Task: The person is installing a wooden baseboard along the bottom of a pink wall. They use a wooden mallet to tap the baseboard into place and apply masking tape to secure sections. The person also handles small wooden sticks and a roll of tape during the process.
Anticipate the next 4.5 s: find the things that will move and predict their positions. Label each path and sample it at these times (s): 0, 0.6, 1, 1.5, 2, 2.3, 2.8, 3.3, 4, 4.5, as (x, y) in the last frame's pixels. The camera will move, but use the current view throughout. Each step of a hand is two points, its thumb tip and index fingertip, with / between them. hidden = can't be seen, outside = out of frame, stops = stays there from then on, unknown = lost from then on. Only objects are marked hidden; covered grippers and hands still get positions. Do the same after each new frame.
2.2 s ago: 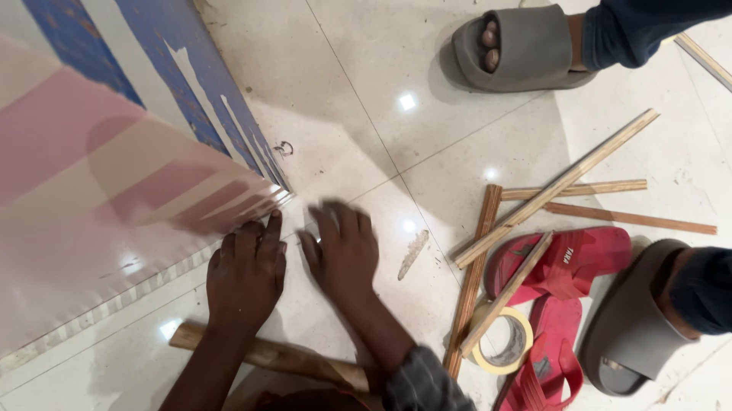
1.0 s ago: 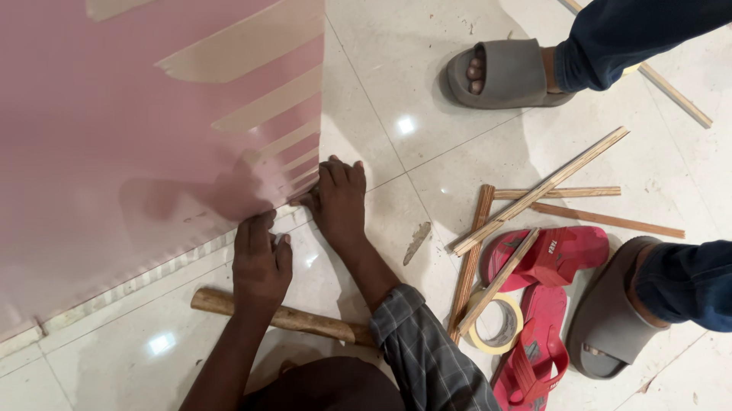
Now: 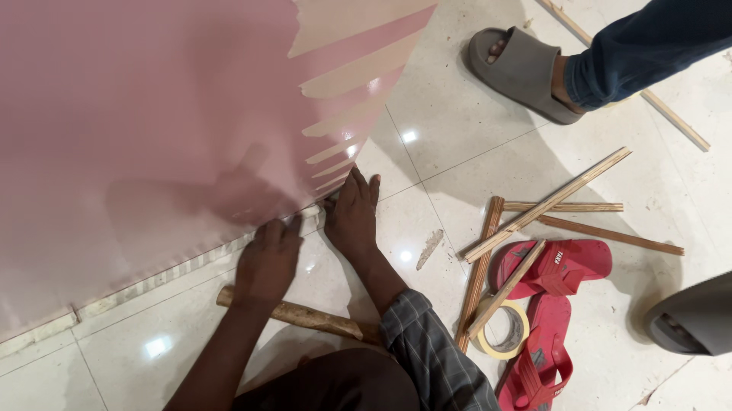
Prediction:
long brown wooden strip: (480, 272) (480, 272) (480, 272) (462, 319) (426, 339) (412, 317) (434, 324) (409, 360) stops
long plywood strip: (547, 205) (547, 205) (547, 205) (547, 205) (547, 205) (547, 205) (547, 205) (464, 217) (466, 211) (479, 219)
short wooden stick: (506, 290) (506, 290) (506, 290) (506, 290) (506, 290) (506, 290) (506, 290) (506, 290) (464, 305) (441, 332)
left hand: (302, 242)/(297, 216) (281, 228)/(282, 226) (315, 275)/(304, 239) (300, 313)/(303, 301) (283, 309)/(283, 299) (347, 271)/(333, 261) (456, 297)/(445, 272) (424, 308)/(409, 290) (434, 290)/(411, 271) (432, 293)/(415, 276)
right hand: (324, 199)/(347, 166) (327, 202)/(343, 173) (336, 200)/(350, 170) (471, 270)/(470, 252) (418, 307)/(440, 274) (395, 312)/(406, 304) (427, 337)/(431, 338) (472, 325)/(482, 305) (450, 349)/(447, 347) (447, 330)/(449, 328)

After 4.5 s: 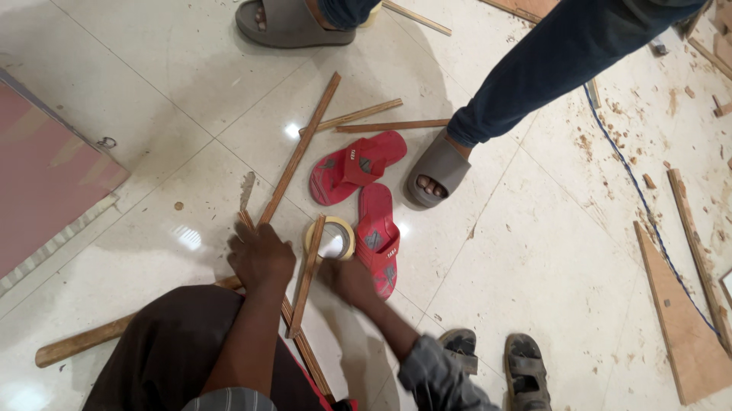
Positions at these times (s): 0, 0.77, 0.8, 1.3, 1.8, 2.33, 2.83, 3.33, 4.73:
long plywood strip: (297, 154) (309, 160) (311, 160) (312, 190) stops
wooden strip with white side: (392, 126) (411, 126) (412, 126) (402, 174) (392, 208) (350, 219) (338, 233) (298, 214) hidden
left hand: (288, 245)/(266, 237) (310, 251)/(295, 244) (310, 251)/(296, 244) (305, 234)/(266, 197) (277, 236)/(279, 231) (282, 242)/(284, 225) (280, 228)/(272, 217) (312, 233)/(303, 225) (288, 247)/(296, 239)
right hand: (321, 270)/(325, 267) (350, 150)/(350, 142) (350, 151)/(350, 143) (349, 183)/(358, 169) (455, 178)/(484, 169) (395, 239)/(394, 232) (384, 265)/(389, 251) (316, 298)/(306, 293) (574, 262)/(612, 259)

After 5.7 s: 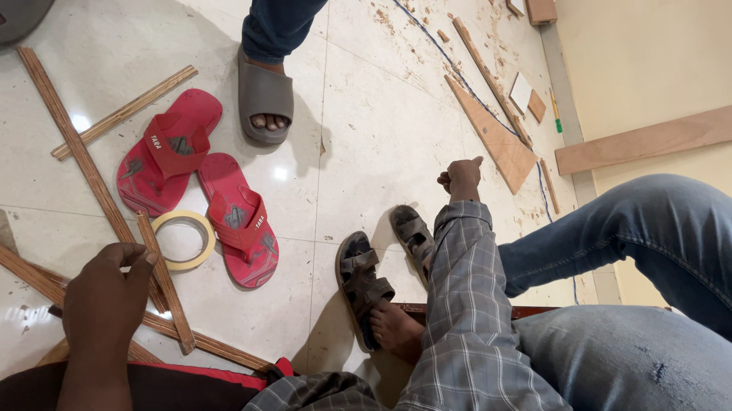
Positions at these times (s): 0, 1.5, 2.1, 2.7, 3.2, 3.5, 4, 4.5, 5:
long brown wooden strip: (154, 322) (128, 145) (256, 228) (477, 137) (459, 103) (431, 105) (194, 168) outside outside
wooden strip with white side: hidden (137, 215) (68, 203) (111, 241) (135, 242) (140, 242) (143, 234) (95, 206) (95, 206)
red flip-flop: (238, 220) (238, 220) (238, 220) (238, 220) (238, 220) (238, 220) (238, 220) (309, 205) (328, 194)
left hand: (154, 255)/(137, 254) (146, 233)/(127, 234) (133, 245)/(122, 241) (146, 269)/(124, 262) (152, 277)/(133, 266) (161, 275)/(142, 265) (171, 279)/(138, 261) (171, 261)/(151, 258) (183, 255)/(168, 253)
right hand: (463, 166)/(485, 159) (223, 314)/(236, 288) (275, 266)/(275, 270) (388, 164)/(381, 173) (397, 130)/(389, 139) (402, 127)/(392, 136) (206, 259)/(202, 267) (324, 199)/(321, 200) (488, 159)/(492, 161)

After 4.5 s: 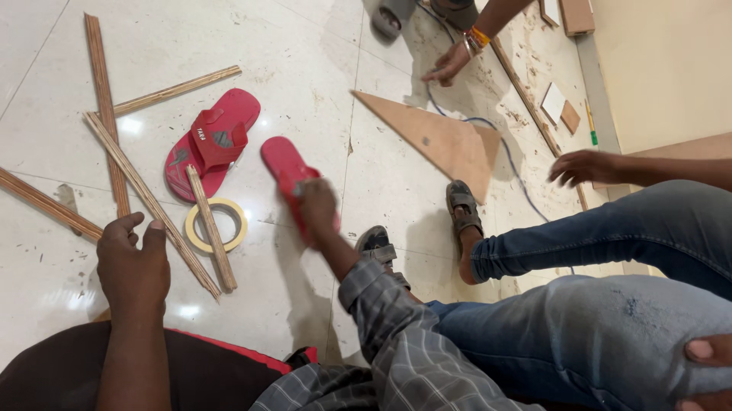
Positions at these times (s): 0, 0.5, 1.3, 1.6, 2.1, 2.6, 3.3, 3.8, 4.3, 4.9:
small laminate chip: (426, 142) (426, 142) (394, 134) (128, 136) outside outside outside outside outside outside
left hand: (158, 223)/(138, 218) (169, 218)/(154, 216) (163, 204)/(157, 200) (91, 229)/(90, 216) outside outside outside outside outside outside
right hand: (310, 183)/(307, 184) (468, 161)/(472, 164) (389, 130)/(390, 127) (162, 127)/(160, 117) outside outside outside outside outside outside

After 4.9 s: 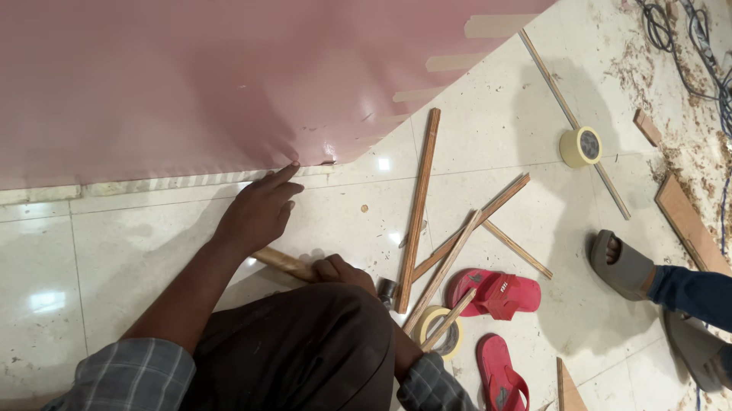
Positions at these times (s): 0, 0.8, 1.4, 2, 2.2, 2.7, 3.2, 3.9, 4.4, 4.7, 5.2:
hammer with wooden handle: (307, 272) (354, 233) (379, 240) (388, 245) (388, 243) (415, 256) stops
narrow masking tape roll: (438, 332) (438, 332) (438, 332) (438, 332) (438, 332) (438, 332) (438, 332) (438, 332) (458, 326) outside outside
small laminate chip: (327, 163) (327, 163) (327, 163) (351, 205) (402, 138) (418, 184) (437, 237) (418, 370) (388, 360) (291, 312) (294, 322)
left hand: (289, 205)/(297, 188) (281, 202)/(293, 179) (302, 205)/(301, 177) (345, 214)/(350, 202) (341, 224)/(337, 216) (253, 255)/(252, 249) (230, 385)/(221, 376) (401, 376)/(396, 354) (367, 350)/(362, 343) (279, 314)/(284, 298) (305, 309)/(306, 291)
right hand: (314, 288)/(316, 267) (353, 254)/(357, 219) (370, 270)/(385, 236) (371, 266)/(391, 245) (387, 258)/(391, 251) (386, 163)/(384, 147) (452, 225)/(448, 218) (412, 364)/(410, 341) (443, 353)/(455, 328) (441, 390)/(454, 362) (456, 403)/(487, 407)

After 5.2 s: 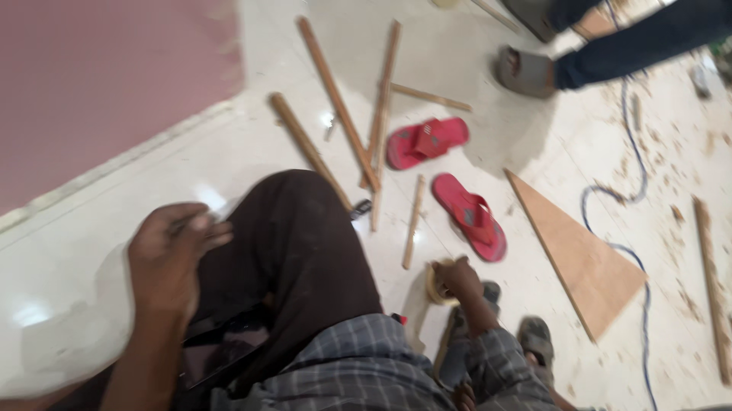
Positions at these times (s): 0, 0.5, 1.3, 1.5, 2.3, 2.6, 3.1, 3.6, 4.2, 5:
narrow masking tape roll: (441, 282) (257, 186) (83, 262) (96, 240) (16, 260) (29, 322) (91, 277) (65, 290) (76, 294) (70, 296)
small laminate chip: (183, 226) (112, 309) hidden hidden hidden hidden hidden hidden hidden hidden
left hand: (203, 218)/(202, 206) (164, 294)/(178, 258) (112, 326)/(99, 275) (148, 305)/(124, 272) (61, 351)/(31, 299) (54, 361)/(59, 306) (28, 335)/outside (30, 333)/outside (43, 330)/(8, 327) (33, 325)/outside
right hand: (436, 266)/(465, 257) (295, 238)/(296, 211) (158, 305)/(141, 283) (171, 269)/(149, 238) (95, 306)/(86, 270) (98, 325)/(91, 303) (116, 332)/(146, 278) (99, 332)/(107, 305) (90, 338)/(101, 312) (86, 350)/(97, 312)

